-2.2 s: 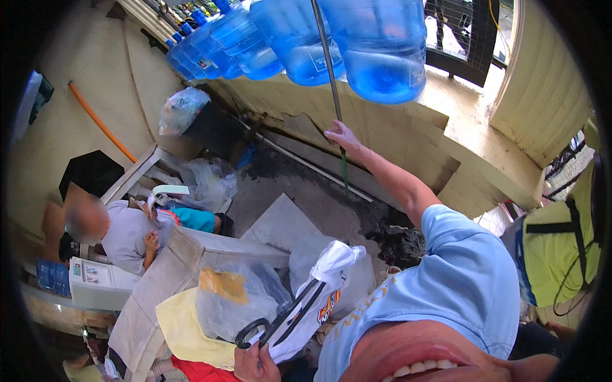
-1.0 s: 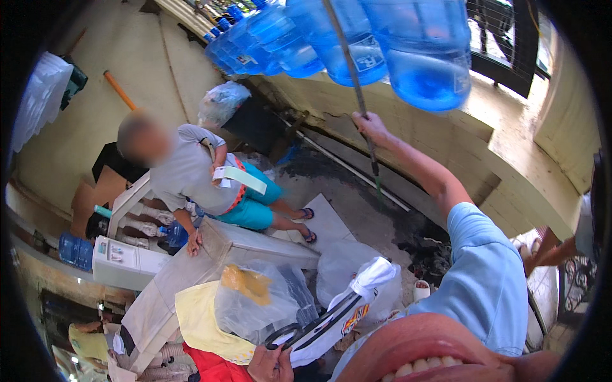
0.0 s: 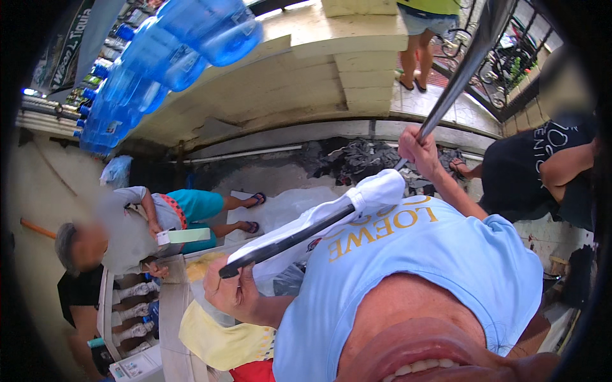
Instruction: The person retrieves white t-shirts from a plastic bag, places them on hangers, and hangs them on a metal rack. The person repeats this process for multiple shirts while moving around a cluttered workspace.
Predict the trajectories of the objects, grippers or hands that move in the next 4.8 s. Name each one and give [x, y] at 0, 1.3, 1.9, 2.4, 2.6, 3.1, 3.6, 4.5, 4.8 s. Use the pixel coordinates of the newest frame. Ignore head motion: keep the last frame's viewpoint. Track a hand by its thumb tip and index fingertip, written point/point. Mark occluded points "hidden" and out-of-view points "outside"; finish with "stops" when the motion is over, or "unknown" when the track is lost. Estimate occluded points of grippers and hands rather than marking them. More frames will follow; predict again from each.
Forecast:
long metal pole: [449, 95] [525, 135] [518, 153] [532, 177] [543, 198] stops
white Dickies shirt: [320, 222] [372, 232] [356, 220] [352, 205] [353, 190] [358, 183] [371, 194] [375, 206] [383, 195]
black plastic hanger: [287, 244] [344, 210] [327, 206] [322, 197] [309, 165] [320, 167] [332, 184] [350, 194] [349, 187]
left hand: [251, 259]/[242, 257] [310, 251]/[305, 241] [301, 246]/[295, 234] [283, 228]/[282, 213] [271, 204]/[266, 193] [275, 209]/[269, 195] [294, 222]/[290, 211] [311, 226]/[313, 209] [313, 222]/[312, 208]
right hand: [404, 136]/[408, 149] [492, 169]/[481, 171] [457, 183]/[447, 184] [446, 177]/[439, 157] [416, 159]/[419, 151] [403, 135]/[395, 109] [418, 117]/[393, 108] [417, 153]/[420, 109] [426, 130]/[425, 93]

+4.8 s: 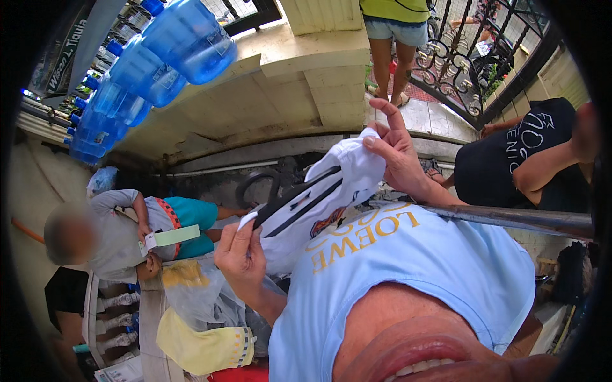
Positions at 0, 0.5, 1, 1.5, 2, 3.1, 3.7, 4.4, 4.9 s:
long metal pole: [502, 217] [502, 217] [502, 217] [502, 217] [502, 217] [502, 217] [502, 217] [509, 137] outside
white Dickies shirt: [320, 205] [325, 207] [320, 192] [290, 177] [304, 171] [321, 177] [330, 166] [283, 144] [155, 73]
black plastic hanger: [287, 198] [288, 187] [285, 166] [283, 131] [306, 113] [307, 137] [298, 132] [199, 66] hidden
left hand: [258, 230]/[254, 217] [258, 215]/[254, 203] [253, 194]/[248, 182] [242, 151]/[239, 139] [261, 167]/[252, 159] [234, 168]/[238, 151] [260, 146]/[256, 136] [162, 124]/[153, 115] unknown
right hand: [366, 141]/[369, 105] [360, 150]/[359, 131] [361, 136]/[364, 126] [344, 135]/[328, 121] [367, 127]/[357, 111] [370, 147]/[363, 133] [361, 140]/[352, 121] [486, 163]/[462, 176] [330, 99]/[301, 107]

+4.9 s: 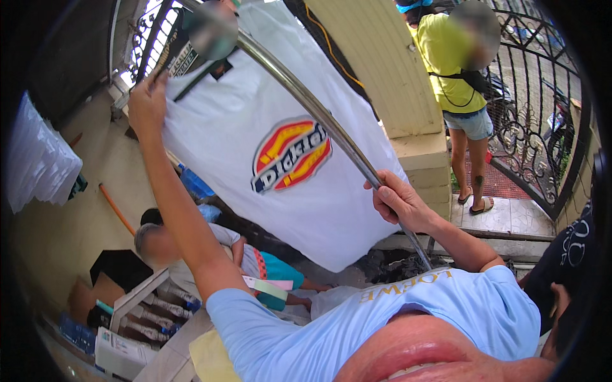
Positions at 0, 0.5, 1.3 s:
long metal pole: [320, 115] [303, 135] [300, 140]
white Dickies shirt: [282, 153] [253, 143] [243, 162]
black plastic hanger: [199, 53] [153, 37] [143, 52]
left hand: [165, 73]/[155, 72] [129, 44]/[121, 45] [118, 52]/[110, 52]
right hand: [381, 186]/[366, 192] [380, 209]/[368, 216] [375, 202]/[365, 210]

